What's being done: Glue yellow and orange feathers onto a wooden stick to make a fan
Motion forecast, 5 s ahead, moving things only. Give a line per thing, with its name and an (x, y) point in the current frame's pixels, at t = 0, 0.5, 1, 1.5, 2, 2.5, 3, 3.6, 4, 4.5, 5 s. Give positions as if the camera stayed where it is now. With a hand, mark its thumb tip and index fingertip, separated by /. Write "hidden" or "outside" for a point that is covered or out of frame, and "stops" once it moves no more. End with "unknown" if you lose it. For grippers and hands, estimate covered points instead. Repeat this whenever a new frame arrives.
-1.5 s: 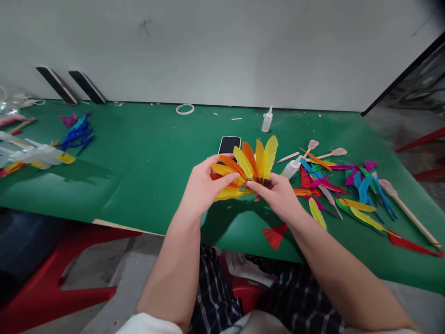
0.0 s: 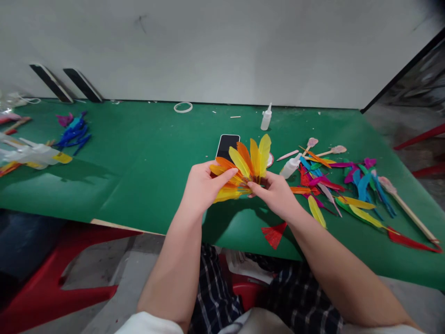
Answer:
yellow and orange feather fan with wooden handle and red tassel: (245, 173) (245, 173) (244, 173) (242, 171) (263, 154) (255, 151) (268, 191) (276, 201) (265, 171) stops
left hand: (237, 170)/(235, 170) (237, 169)/(235, 170) (237, 169)/(234, 170) (235, 169)/(233, 169) (210, 158)/(210, 148) (258, 168)/(255, 169) (251, 183)/(259, 169) (259, 194)/(265, 176) (261, 187)/(261, 188) (270, 190)/(269, 189) (267, 189)/(267, 191)
right hand: (248, 184)/(244, 179) (248, 185)/(243, 177) (249, 185)/(242, 178) (246, 187)/(241, 178) (269, 164)/(268, 156) (276, 165)/(275, 151) (308, 171)/(298, 148) (318, 183)/(318, 153) (290, 185)/(286, 161) (283, 191)/(273, 181) (283, 186)/(275, 181)

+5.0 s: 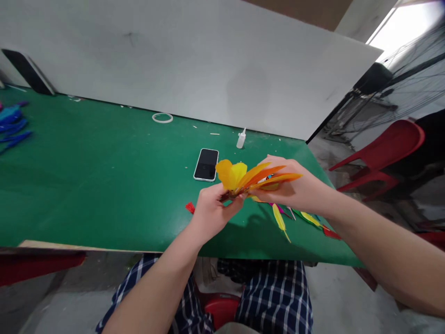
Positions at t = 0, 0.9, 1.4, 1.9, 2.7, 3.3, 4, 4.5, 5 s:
yellow and orange feather fan with wooden handle and red tassel: (243, 182) (243, 179) (240, 174) stops
left hand: (243, 196)/(243, 198) (243, 195)/(243, 193) (244, 189)/(243, 184) (242, 186)/(243, 185) (244, 190)/(244, 185) (243, 191)/(243, 186) (243, 189)/(243, 182) (247, 195)/(249, 182) (247, 196)/(249, 182)
right hand: (255, 192)/(249, 189) (252, 193)/(245, 188) (253, 180)/(249, 177) (256, 174)/(249, 172) (256, 176)/(249, 173) (255, 176)/(249, 174) (256, 208)/(248, 208) (254, 210)/(245, 212) (252, 212)/(245, 214)

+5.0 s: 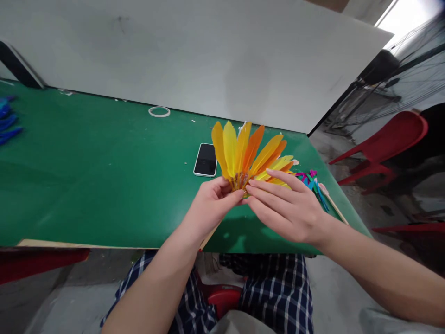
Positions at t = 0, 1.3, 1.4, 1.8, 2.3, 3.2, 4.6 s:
right hand: (255, 209)/(248, 210) (254, 210)/(246, 208) (254, 209)/(246, 207) (276, 185)/(267, 178) (269, 168)/(266, 141) (270, 165)/(264, 139) (264, 156)/(262, 158)

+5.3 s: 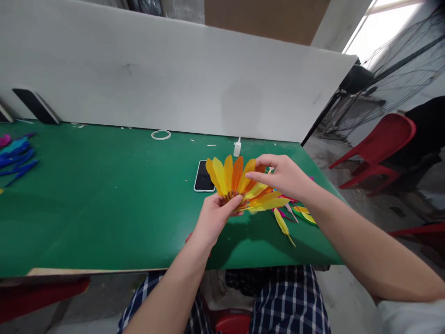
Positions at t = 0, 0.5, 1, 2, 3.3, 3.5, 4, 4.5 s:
yellow and orange feather fan with wooden handle and red tassel: (237, 187) (238, 189) (237, 187) (211, 189) (217, 225) stops
left hand: (243, 196)/(243, 193) (246, 198)/(244, 196) (245, 198)/(245, 193) (187, 174)/(181, 166) (208, 215)/(205, 199) (208, 215)/(206, 200) (209, 222)/(208, 203) (208, 229)/(208, 200)
right hand: (248, 174)/(253, 176) (248, 173)/(257, 180) (247, 168)/(251, 172) (223, 196)/(225, 200) (233, 228)/(226, 224) (233, 228)/(226, 223) (233, 229)/(226, 224) (232, 233)/(225, 227)

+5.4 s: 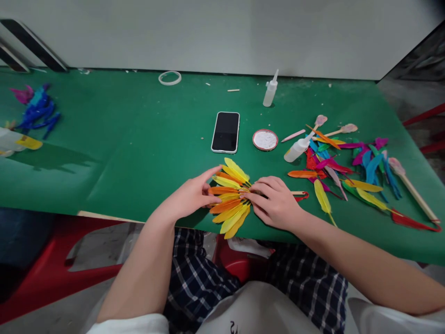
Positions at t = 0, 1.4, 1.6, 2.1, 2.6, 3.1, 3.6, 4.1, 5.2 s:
left hand: (221, 199)/(221, 167) (221, 185)/(221, 162) (221, 185)/(221, 162) (221, 183)/(221, 161) (224, 192)/(219, 164) (223, 197)/(221, 167) (224, 187)/(223, 164) stops

